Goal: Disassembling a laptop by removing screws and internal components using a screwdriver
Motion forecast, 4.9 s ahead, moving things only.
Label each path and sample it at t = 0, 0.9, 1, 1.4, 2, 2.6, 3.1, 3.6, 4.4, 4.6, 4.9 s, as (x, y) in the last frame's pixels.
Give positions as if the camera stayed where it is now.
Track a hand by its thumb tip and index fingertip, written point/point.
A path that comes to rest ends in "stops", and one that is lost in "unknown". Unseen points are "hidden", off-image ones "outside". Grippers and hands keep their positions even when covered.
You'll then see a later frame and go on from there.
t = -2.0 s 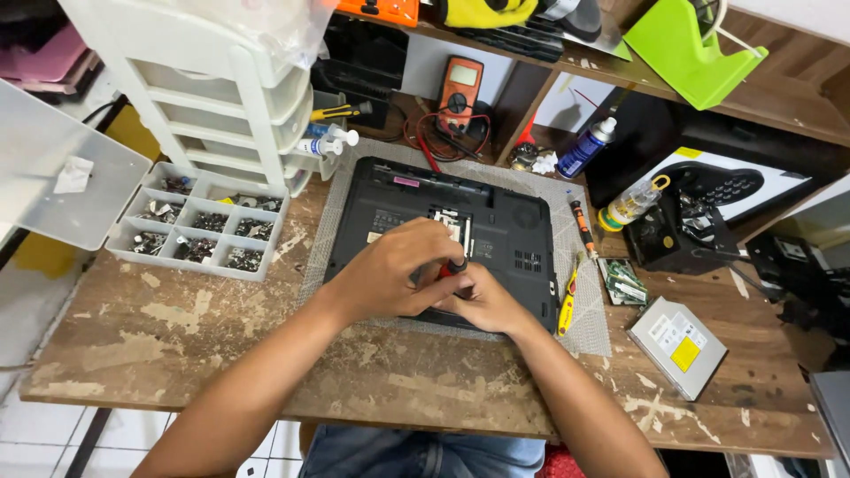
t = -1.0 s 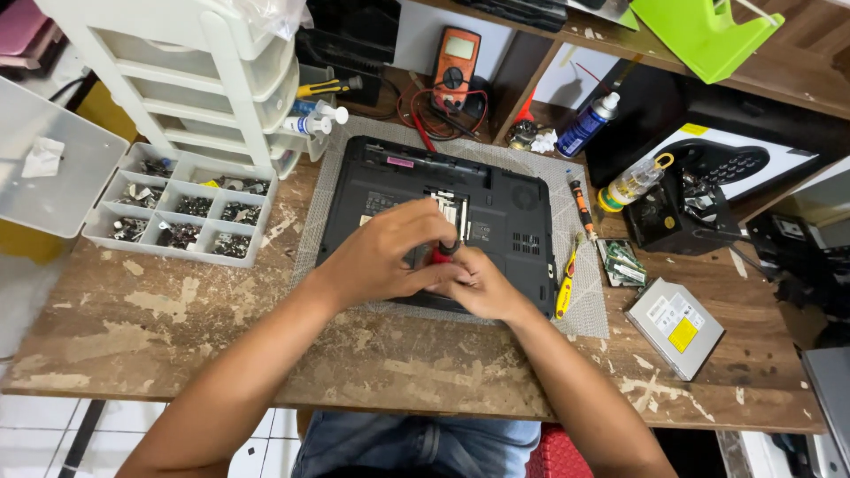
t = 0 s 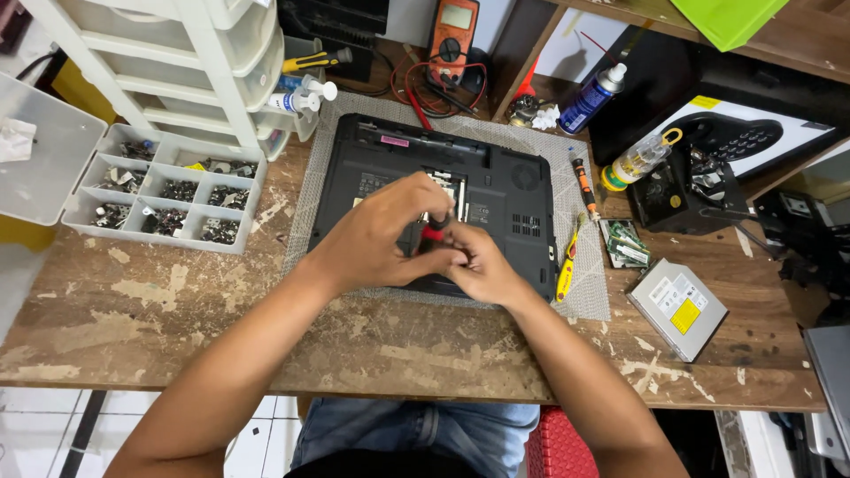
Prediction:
red and black screwdriver: (432, 234) (433, 236) (438, 233) (427, 218) (396, 180) (408, 188) (413, 192) (406, 196) (422, 196) stops
black plastic drive bay cover: hidden hidden hidden (430, 276) (434, 257) (436, 255) (433, 256) (433, 255) (432, 254) (434, 250) (446, 246)
left hand: (460, 254)/(448, 223) (459, 258)/(454, 221) (455, 250)/(459, 221) (453, 224)/(439, 207) (420, 176)/(419, 158) (404, 190)/(408, 170) (398, 188)/(405, 168) (408, 222)/(417, 187) (403, 247)/(420, 204) (405, 257)/(419, 208) (410, 264)/(420, 208)
right hand: (438, 261)/(439, 251) (434, 258)/(420, 247) (431, 254)/(418, 245) (437, 256)/(430, 253) (427, 290)/(424, 219) (425, 291)/(425, 226) (421, 290)/(426, 225) (423, 291)/(425, 226) (423, 289)/(424, 226) (425, 285)/(426, 222) (431, 281)/(435, 213)

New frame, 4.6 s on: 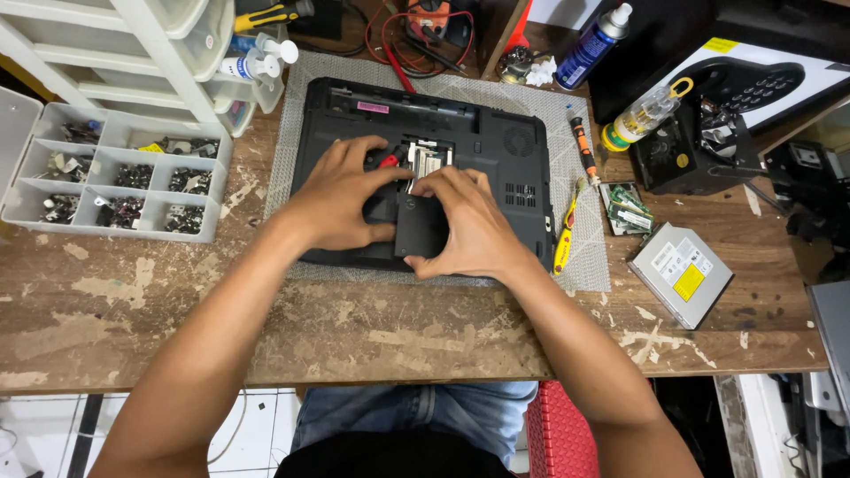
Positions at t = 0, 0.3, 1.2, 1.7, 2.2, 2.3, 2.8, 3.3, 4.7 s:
black plastic drive bay cover: (424, 226) (435, 222) (477, 204) (484, 207) (489, 200) (494, 198) (494, 203) (491, 202) (708, 261)
left hand: (392, 234)/(406, 180) (399, 242)/(406, 180) (435, 214)/(448, 194) (441, 193)/(439, 189) (433, 199)/(440, 183) (433, 210)/(444, 188) (433, 223)/(447, 195) (435, 221)/(442, 198) (655, 260)/(676, 244)
right hand: (416, 264)/(413, 196) (421, 261)/(421, 186) (460, 226)/(464, 172) (510, 173)/(491, 175) (503, 183)/(497, 175) (508, 182)/(504, 172) (505, 180)/(500, 174) (504, 184)/(500, 174) (720, 253)/(726, 251)

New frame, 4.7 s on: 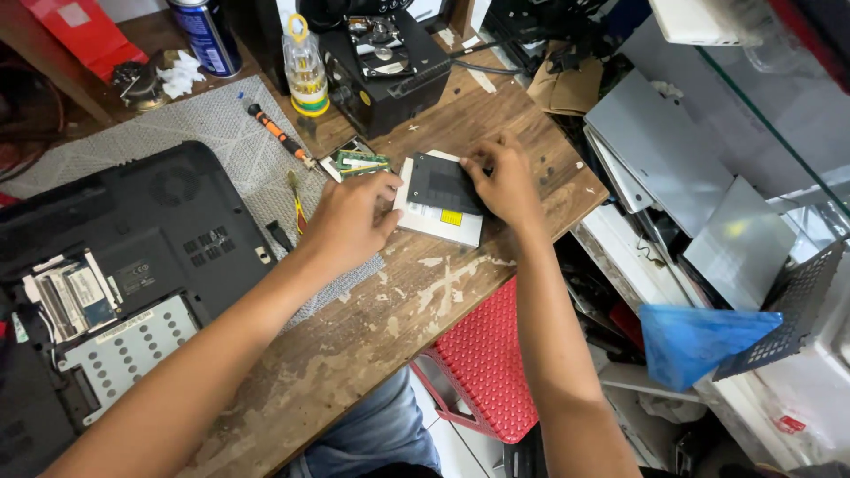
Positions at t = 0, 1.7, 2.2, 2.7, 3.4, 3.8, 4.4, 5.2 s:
black plastic drive bay cover: (446, 185) (412, 210) stops
right hand: (461, 163)/(465, 157) outside (209, 196)/(140, 189) (295, 298)/(196, 303) (73, 359)/(71, 355) (93, 341)/(79, 342) (135, 279)/(100, 306) (136, 312)/(122, 312)

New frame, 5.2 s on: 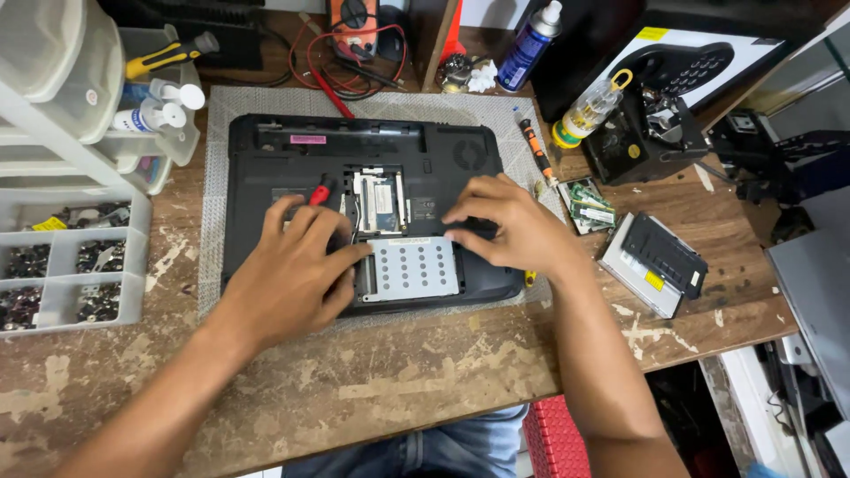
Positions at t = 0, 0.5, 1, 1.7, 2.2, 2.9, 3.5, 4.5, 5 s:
perforated silver hard drive caddy: (413, 268) (415, 267) (415, 267) (417, 255) (392, 271) (400, 247) (398, 256) (600, 256) (679, 262)
left hand: (347, 275)/(356, 259) (366, 298)/(360, 293) (367, 307)/(362, 299) (376, 269)/(375, 266) (352, 245)/(349, 248) (387, 317)/(349, 183) (396, 305)/(348, 197) (568, 280)/(562, 195) (643, 297)/(658, 219)
right hand: (448, 233)/(446, 229) (465, 259)/(454, 256) (460, 261)/(453, 256) (450, 233)/(443, 236) (443, 252)/(438, 243) (443, 221)/(440, 219) (442, 226)/(436, 221) (598, 306)/(631, 241) (662, 302)/(696, 253)

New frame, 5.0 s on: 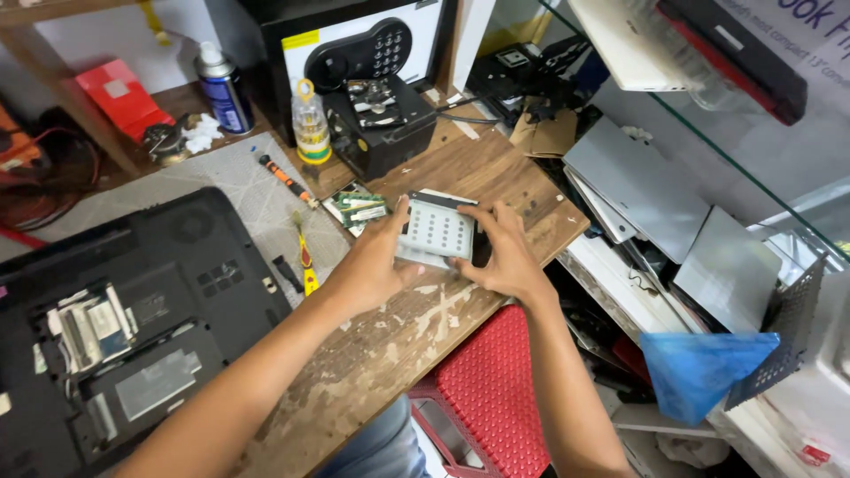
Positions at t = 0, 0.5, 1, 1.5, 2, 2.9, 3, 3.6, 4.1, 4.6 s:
black plastic drive bay cover: (452, 203) (454, 194) (466, 143) (451, 141) stops
perforated silver hard drive caddy: (438, 231) (443, 221) (471, 167) (471, 151) stops
silver optical drive with yellow label: (428, 255) (444, 237) (464, 181) (461, 166) (474, 169) stops
stack of green RAM modules on a small panel: (357, 208) (357, 208) (357, 208) (368, 212) (398, 212) (430, 187) stops
left hand: (419, 278)/(401, 202) (427, 265)/(414, 205) (476, 242)/(465, 181) (381, 242)/(354, 179) (411, 239)/(387, 197) (441, 221)/(425, 179) (430, 235)/(418, 188) (89, 324)/(81, 319) outside outside
right hand: (454, 268)/(458, 212) (446, 261)/(443, 226) (475, 209)/(473, 171) (482, 188)/(474, 153) (457, 219)/(452, 195) (466, 218)/(462, 199) (461, 218)/(453, 207) (168, 322)/(162, 320) (82, 370)/(87, 354) (98, 375)/(100, 368)

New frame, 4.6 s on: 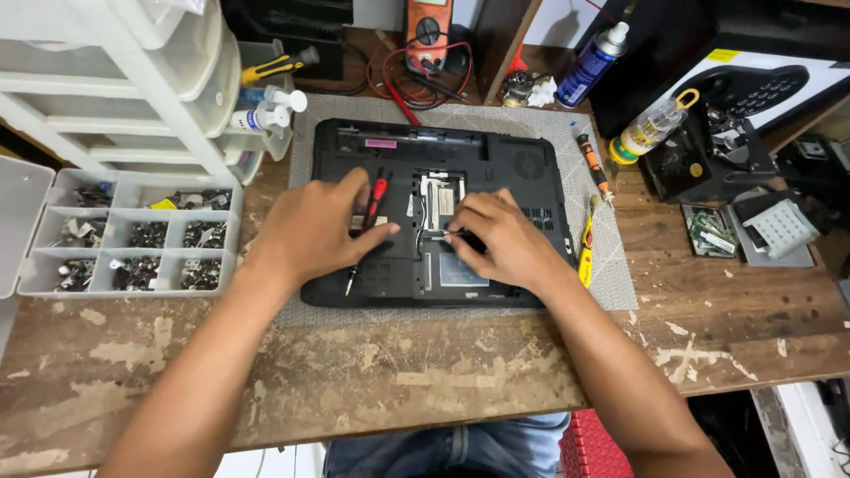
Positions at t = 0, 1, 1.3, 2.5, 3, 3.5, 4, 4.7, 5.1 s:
red and black screwdriver: (368, 226) (409, 227) (391, 246) (395, 266) (380, 271) (399, 256) (390, 269) stops
left hand: (387, 232)/(360, 207) (394, 250)/(366, 230) (354, 239)/(349, 230) (364, 256)/(359, 248) (364, 257)/(359, 249) (369, 298)/(371, 268) (370, 302)/(375, 272) (365, 303)/(395, 237) (355, 281)/(382, 224)
right hand: (449, 241)/(454, 236) (408, 233)/(426, 158) (380, 263)/(402, 213) (379, 279)/(408, 248) (374, 291)/(385, 256) (389, 276)/(422, 224) (388, 288)/(404, 243) (388, 292)/(395, 241) (389, 295)/(393, 244)

